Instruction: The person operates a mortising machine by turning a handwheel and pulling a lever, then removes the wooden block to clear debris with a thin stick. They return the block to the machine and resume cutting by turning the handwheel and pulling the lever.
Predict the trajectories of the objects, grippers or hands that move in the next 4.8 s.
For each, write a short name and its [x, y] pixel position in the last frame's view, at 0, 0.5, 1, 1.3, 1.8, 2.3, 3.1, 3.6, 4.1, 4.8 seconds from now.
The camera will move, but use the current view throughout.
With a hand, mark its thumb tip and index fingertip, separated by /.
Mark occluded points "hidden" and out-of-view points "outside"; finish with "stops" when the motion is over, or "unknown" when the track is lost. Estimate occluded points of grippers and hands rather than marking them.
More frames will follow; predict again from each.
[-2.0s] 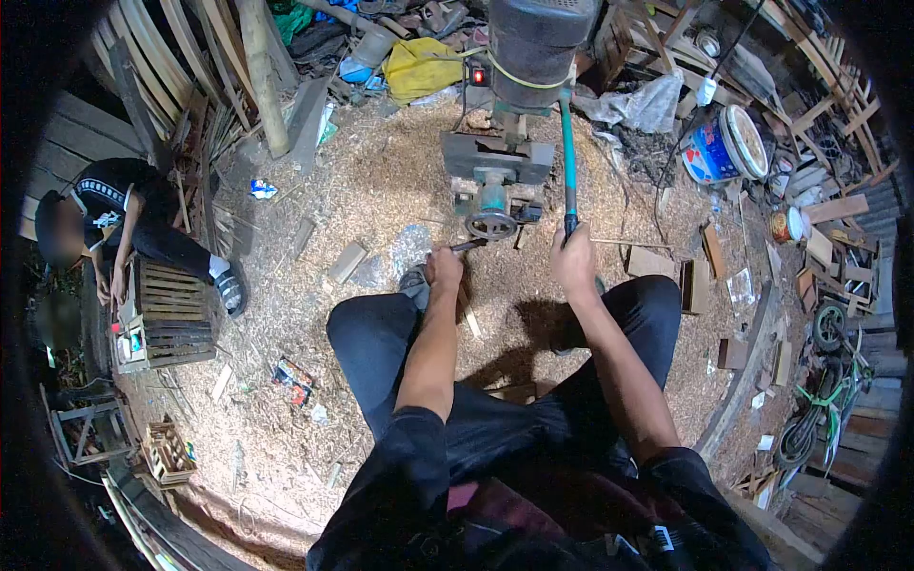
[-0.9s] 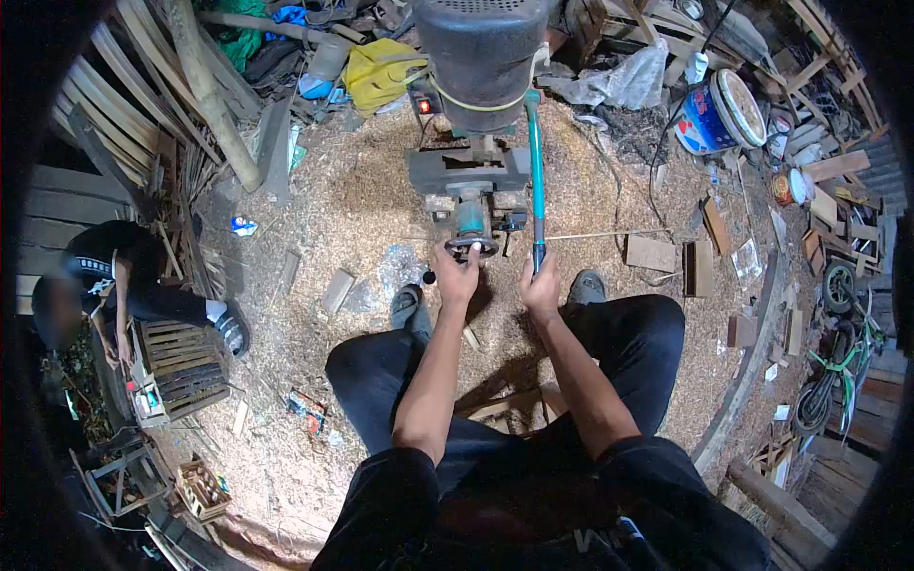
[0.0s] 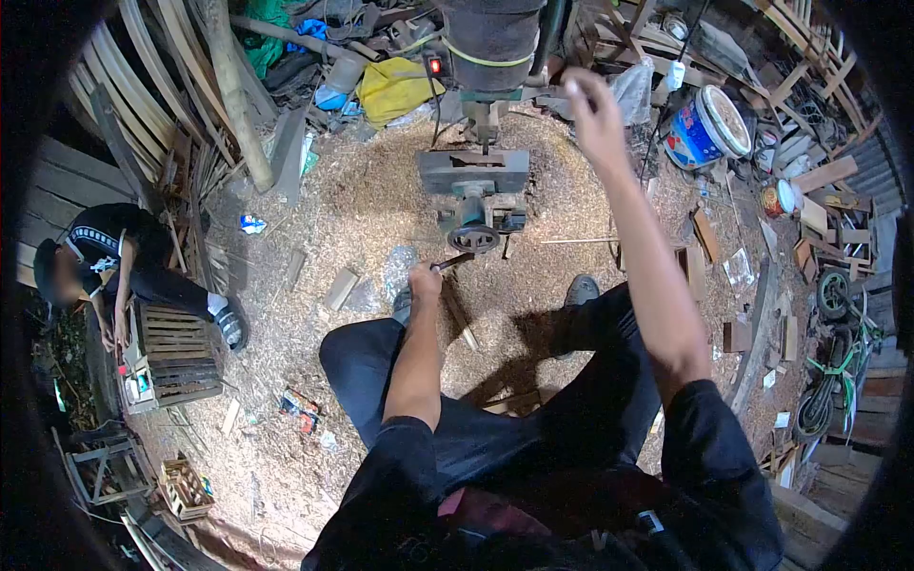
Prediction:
teal feed lever with black grip: [550, 36] [550, 36] [550, 36] outside [557, 19] [559, 165] [541, 168] [536, 174] [548, 162] [550, 31]
left hand: [438, 269]/[430, 267] [431, 269]/[426, 269] [445, 164]/[432, 147] outside [510, 21]/outside [480, 229]/[470, 204] [472, 247]/[458, 215] [465, 237]/[462, 222] [464, 254]/[450, 226] [453, 290]/[430, 264]
right hand: [567, 83]/[567, 74] [518, 211]/[515, 205] [563, 69]/[564, 70] outside outside [576, 223]/[563, 232] [538, 235]/[551, 232] [532, 239]/[547, 230] [554, 222]/[557, 211] [542, 120]/[543, 115]

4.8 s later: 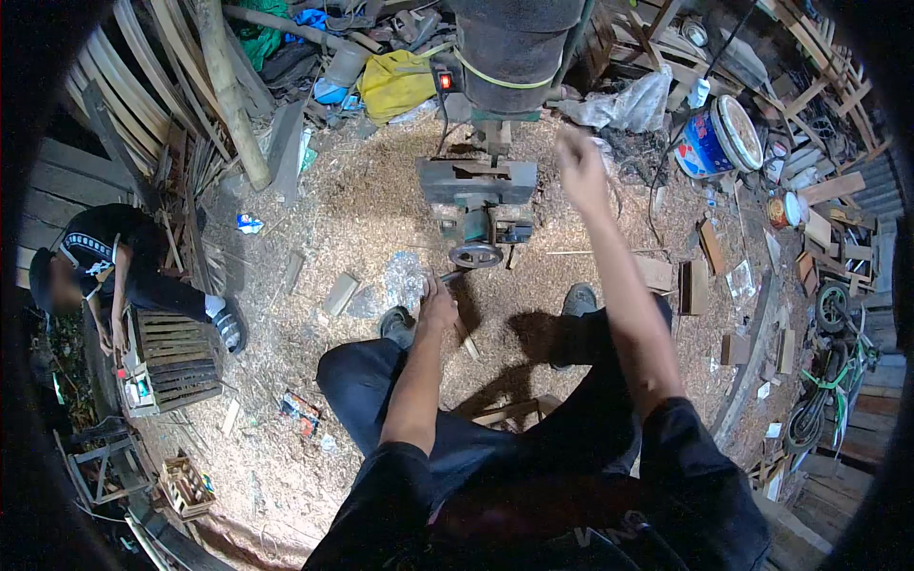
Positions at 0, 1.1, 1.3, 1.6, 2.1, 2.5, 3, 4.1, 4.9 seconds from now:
teal feed lever with black grip: [576, 43] [576, 18] [583, 29] [633, 126] [578, 179] [554, 191] [546, 189] [576, 49] [593, 35]
left hand: [456, 304]/[433, 276] [557, 5]/outside [558, 11]/outside [531, 74]/[518, 22] [459, 268]/[458, 243] [462, 268]/[450, 238] [466, 252]/[463, 240] [452, 296]/[427, 276] [443, 277]/[429, 266]
right hand: [560, 143]/[561, 136] outside outside [680, 109]/[627, 124] [574, 238]/[580, 236] [545, 262]/[563, 245] [537, 259]/[553, 246] [594, 8]/outside outside

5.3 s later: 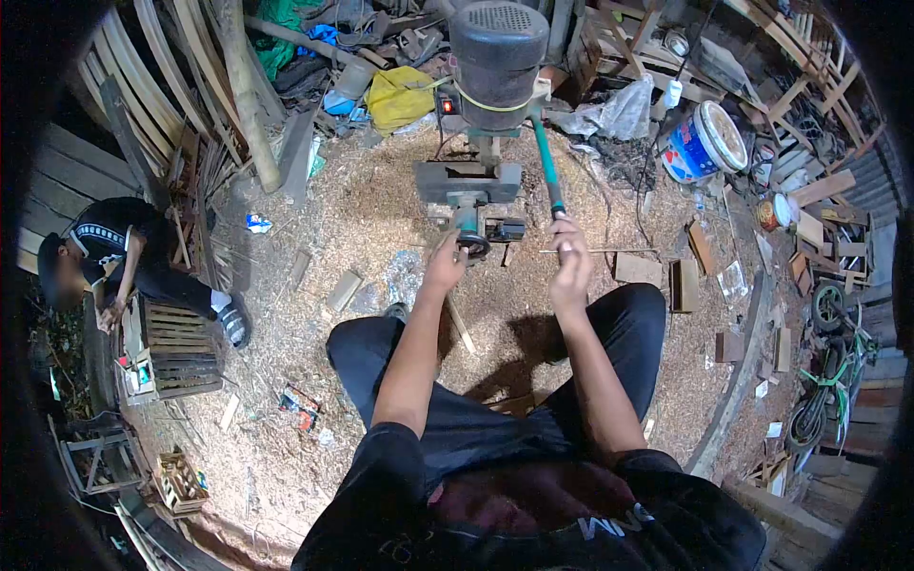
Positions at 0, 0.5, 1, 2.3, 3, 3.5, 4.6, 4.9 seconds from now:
teal feed lever with black grip: [548, 164] [541, 187] [535, 189] [553, 44] [546, 157] [541, 175] [549, 128] [560, 53]
left hand: [461, 251]/[454, 229] [468, 252]/[461, 230] [470, 239]/[465, 230] [452, 296]/[429, 270] [431, 263]/[420, 265] [463, 237]/[456, 234] [442, 246]/[431, 238] [431, 265]/[422, 260]
right hand: [574, 230]/[560, 236] [537, 242]/[550, 247] [526, 248]/[535, 252] outside/[577, 3] [590, 206]/[565, 209] [539, 236]/[551, 235] [592, 138]/[578, 143] outside/[591, 5]

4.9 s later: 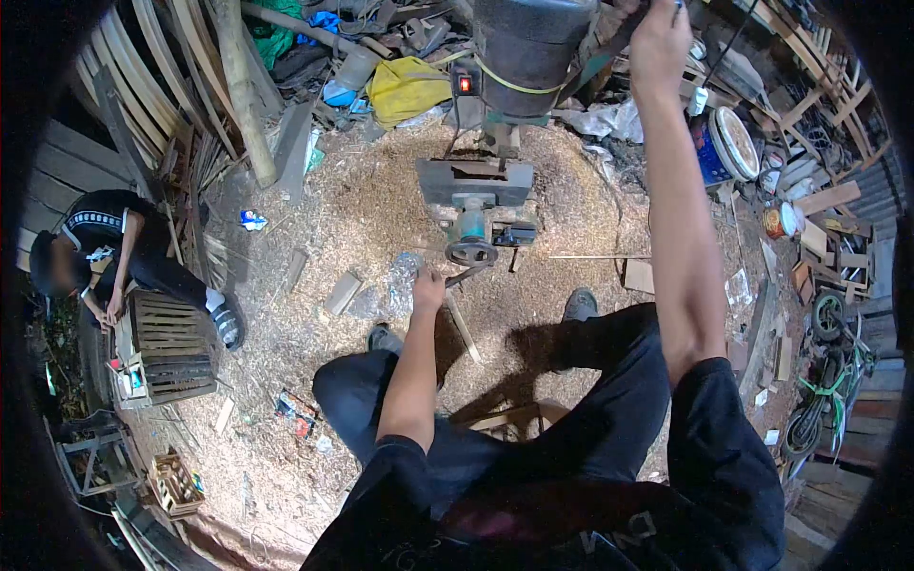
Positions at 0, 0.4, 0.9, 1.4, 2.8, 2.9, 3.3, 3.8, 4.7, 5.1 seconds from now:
teal feed lever with black grip: [607, 53] [585, 39] [585, 154] [552, 192] hidden hidden hidden hidden [600, 61] [600, 61]
round metal handwheel: [471, 253] [471, 253] [471, 253] [472, 251] [468, 250] [467, 249] [469, 248] [471, 245] [493, 254] [499, 255]
black lever with ball knob: [457, 278] [451, 285] [450, 287] hidden [444, 281] [443, 282] [438, 286] [437, 293] [473, 274] [495, 278]
left hand: [438, 272]/[428, 266] [461, 304]/[436, 286] [449, 306]/[432, 294] [452, 247]/[443, 244] [447, 283]/[439, 284] [450, 282]/[440, 283] [445, 280]/[437, 287] [445, 289]/[434, 292] [476, 269]/[468, 279] [489, 263]/[482, 261]
right hand: outside/[646, 3] outside [638, 220]/[612, 221] [539, 290]/[539, 282] [485, 265]/[496, 251] [486, 263]/[496, 251] [485, 266]/[495, 250] [489, 263]/[496, 248] [517, 268]/[519, 258] [543, 258]/[544, 250]

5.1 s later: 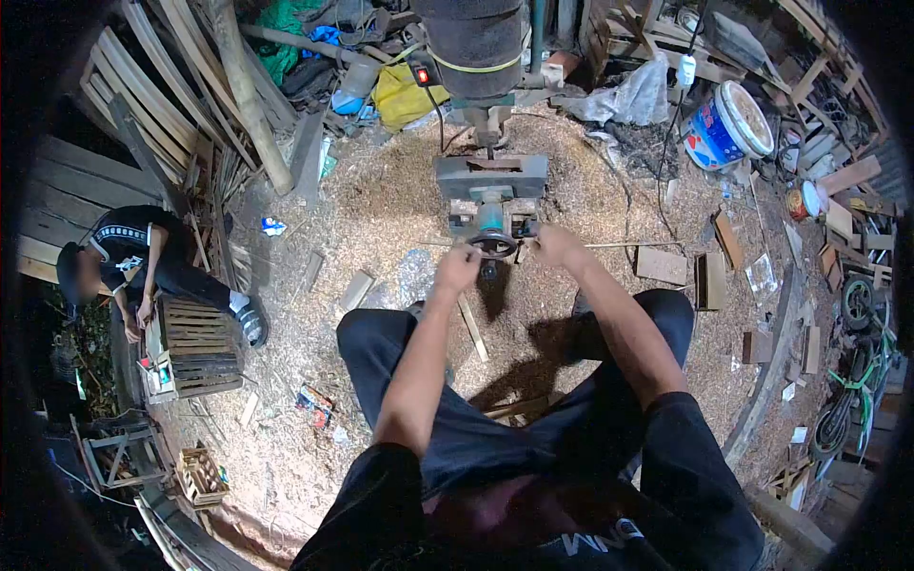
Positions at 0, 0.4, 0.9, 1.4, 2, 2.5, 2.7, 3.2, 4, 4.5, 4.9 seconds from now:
small black clamp screw handle: [527, 227] [527, 227] [527, 227] [527, 227] [527, 227] [527, 227] [531, 231] [532, 238] [535, 247] stops
left hand: [478, 253]/[474, 251] [444, 140]/[416, 107] [495, 259]/[464, 234] [490, 266]/[466, 235] [442, 133]/[416, 81] [479, 223]/[473, 221] [488, 218]/[480, 219] [484, 211]/[479, 211] stops
right hand: [534, 246]/[536, 238] [525, 186]/[528, 175] [528, 261]/[531, 255] [510, 262]/[517, 255] [505, 133]/[509, 121] [542, 211]/[550, 211] [523, 235]/[533, 239] [520, 228]/[538, 232] [523, 228]/[528, 237] [547, 219]/[545, 232] [533, 227]/[532, 234]

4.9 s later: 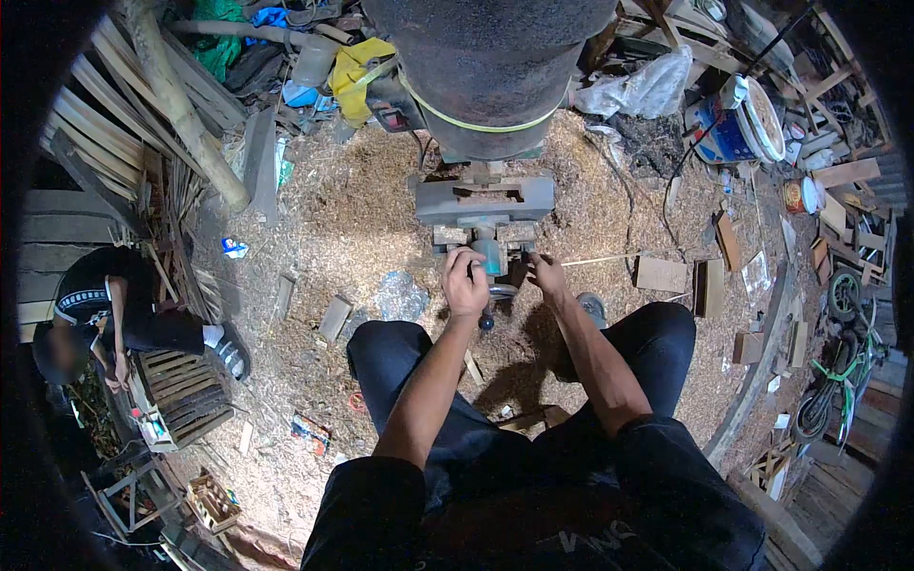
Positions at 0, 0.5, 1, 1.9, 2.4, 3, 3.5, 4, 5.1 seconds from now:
left hand: [476, 263]/[479, 259] [475, 263]/[478, 260] [476, 264]/[477, 260] [475, 263]/[477, 261] [474, 263]/[477, 264] [476, 263]/[474, 271] [477, 264]/[475, 272] [478, 263]/[474, 268] [464, 294]/[464, 279]
right hand: [531, 252]/[528, 257] [544, 243]/[531, 255] [530, 253]/[527, 260] [532, 252]/[533, 256] [530, 255]/[535, 257] [535, 252]/[534, 257] [525, 254]/[536, 255] [552, 266]/[558, 272] [499, 286]/[506, 287]

